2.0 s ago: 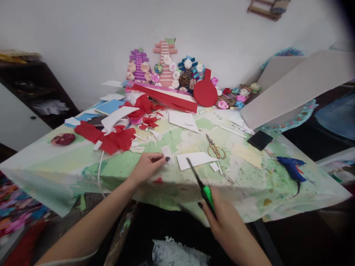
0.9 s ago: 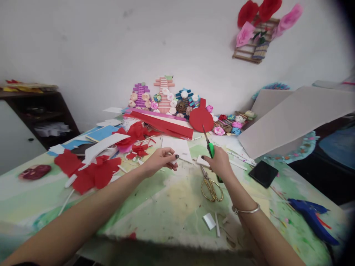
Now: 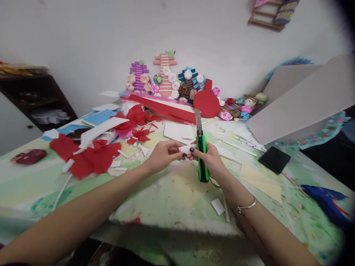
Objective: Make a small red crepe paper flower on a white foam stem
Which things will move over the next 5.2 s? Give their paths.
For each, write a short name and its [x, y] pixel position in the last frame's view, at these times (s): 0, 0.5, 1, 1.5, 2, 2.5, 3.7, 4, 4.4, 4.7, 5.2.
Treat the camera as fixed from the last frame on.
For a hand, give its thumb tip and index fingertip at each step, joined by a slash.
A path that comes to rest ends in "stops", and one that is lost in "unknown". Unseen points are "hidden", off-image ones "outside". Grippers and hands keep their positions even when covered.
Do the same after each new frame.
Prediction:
left hand: [187, 155]/[186, 151] [187, 151]/[188, 152] [185, 150]/[185, 152] [184, 149]/[185, 153] [183, 149]/[185, 153] [183, 149]/[185, 153] [184, 150]/[185, 155] [184, 150]/[185, 154] [186, 152]/[184, 153] stops
right hand: [190, 148]/[193, 144] [193, 148]/[195, 144] [192, 148]/[194, 148] [191, 149]/[194, 149] [191, 149]/[195, 150] [192, 150]/[194, 151] [193, 150]/[193, 151] [192, 150]/[195, 151] stops

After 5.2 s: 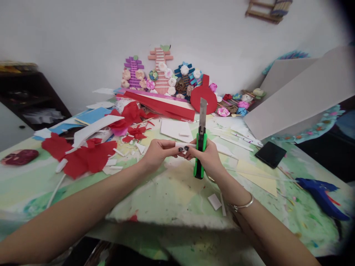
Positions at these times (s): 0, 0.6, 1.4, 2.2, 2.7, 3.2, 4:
green and black utility knife: [201, 141] [190, 144] [183, 150] stops
small white foam piece: [182, 147] [174, 139] [170, 142] stops
left hand: [183, 149]/[184, 149] [174, 143]/[176, 144] [171, 142]/[171, 145] [171, 142]/[168, 147] stops
right hand: [187, 146]/[192, 145] [185, 149]/[189, 149] [179, 154]/[185, 155] [179, 155]/[185, 155] stops

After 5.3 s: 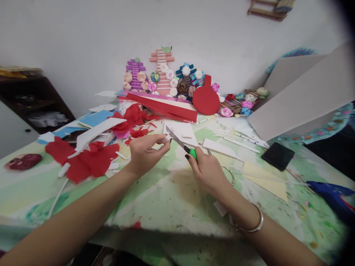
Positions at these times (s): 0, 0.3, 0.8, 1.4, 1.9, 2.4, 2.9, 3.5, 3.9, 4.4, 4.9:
green and black utility knife: [190, 151] [189, 150] [197, 147] [204, 147] [201, 147] [190, 152] stops
small white foam piece: [168, 138] [176, 147] [174, 136] [185, 150] [186, 153] [184, 137] [185, 135] [184, 135] [183, 134] [184, 138] [184, 140]
left hand: [167, 140]/[168, 142] [173, 147]/[175, 149] [171, 140]/[169, 142] [187, 153]/[184, 155] [189, 155]/[186, 158] [180, 141]/[180, 144] [179, 140]/[180, 143] [179, 141]/[180, 143] [176, 140]/[176, 142] [177, 144]/[176, 148] [176, 145]/[176, 149]
right hand: [188, 156]/[193, 159] [187, 155]/[192, 159] [191, 148]/[198, 159] [188, 152]/[191, 152] [190, 153]/[190, 153] [187, 153]/[193, 162] [188, 152]/[193, 162] [188, 152]/[193, 162] [187, 154]/[194, 163] stops

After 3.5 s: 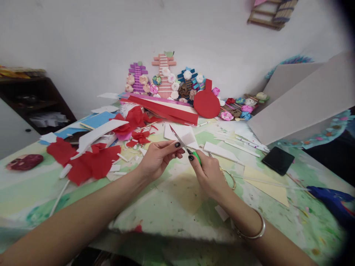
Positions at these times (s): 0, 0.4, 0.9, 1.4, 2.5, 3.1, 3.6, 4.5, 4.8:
green and black utility knife: [192, 154] [192, 154] [191, 155] [191, 155] [192, 154] [205, 153] [216, 146] [208, 152] [207, 153]
small white foam piece: [187, 139] [185, 138] [187, 142] [187, 144] [176, 143] [186, 160] [187, 160] [189, 152] [188, 154]
left hand: [182, 144]/[183, 146] [179, 143]/[179, 145] [179, 147]/[178, 151] [179, 149]/[179, 152] [175, 144]/[169, 150] [192, 167]/[193, 164] [192, 166]/[192, 165] [190, 157]/[190, 154] [187, 151]/[188, 158]
right hand: [190, 156]/[195, 165] [189, 157]/[196, 167] [189, 159]/[196, 167] [188, 159]/[195, 167] [190, 157]/[195, 166] [191, 156]/[192, 158] [200, 147]/[204, 154] [195, 150]/[196, 157] [194, 152]/[196, 158]

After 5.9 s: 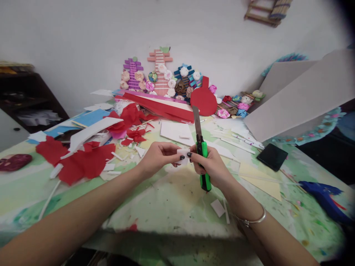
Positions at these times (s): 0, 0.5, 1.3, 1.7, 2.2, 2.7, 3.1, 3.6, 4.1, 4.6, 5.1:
green and black utility knife: [201, 150] [206, 147] [190, 155] stops
small white foam piece: [184, 154] [184, 156] [176, 143] [177, 145] stops
left hand: [185, 157]/[185, 153] [180, 160]/[180, 158] [180, 148]/[180, 148] [181, 154]/[181, 150] [180, 154]/[181, 151] [180, 154]/[180, 150] [180, 155]/[180, 151] [179, 155]/[179, 153] [177, 153]/[177, 150] [179, 155]/[177, 153] [178, 155]/[177, 154]
right hand: [189, 154]/[191, 153] [191, 148]/[195, 148] [184, 160]/[190, 161] [184, 159]/[196, 165] [184, 158]/[196, 164] [183, 159]/[196, 164] [183, 159]/[195, 163] [183, 158]/[196, 164] stops

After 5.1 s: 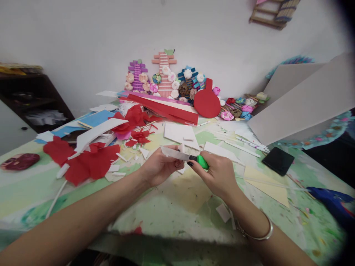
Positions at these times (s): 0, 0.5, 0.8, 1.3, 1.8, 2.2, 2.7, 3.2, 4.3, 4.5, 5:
green and black utility knife: [197, 159] [195, 160] [196, 161] [197, 160] [206, 149] [209, 152] [209, 152] [214, 150] [212, 149] [212, 150] [206, 153]
small white foam piece: [182, 149] [183, 151] [184, 151] [184, 151] [182, 151] [189, 158] [192, 161] [189, 163] [187, 163] [189, 158] [188, 157]
left hand: [184, 158]/[183, 157] [187, 159]/[184, 158] [187, 160]/[186, 159] [186, 160]/[182, 159] [186, 154]/[184, 156] [192, 160]/[191, 160] [192, 158]/[193, 164] [193, 163]/[193, 164] [192, 160]/[189, 162] [191, 162]/[190, 158] [190, 159]/[188, 155]
right hand: [190, 161]/[204, 169] [189, 162]/[204, 170] [189, 162]/[204, 170] [190, 162]/[204, 170] [200, 149]/[212, 163] [195, 158]/[193, 156] [196, 158]/[192, 157] [198, 154]/[197, 154] [203, 152]/[204, 157] [200, 153]/[199, 152] [194, 160]/[193, 160]

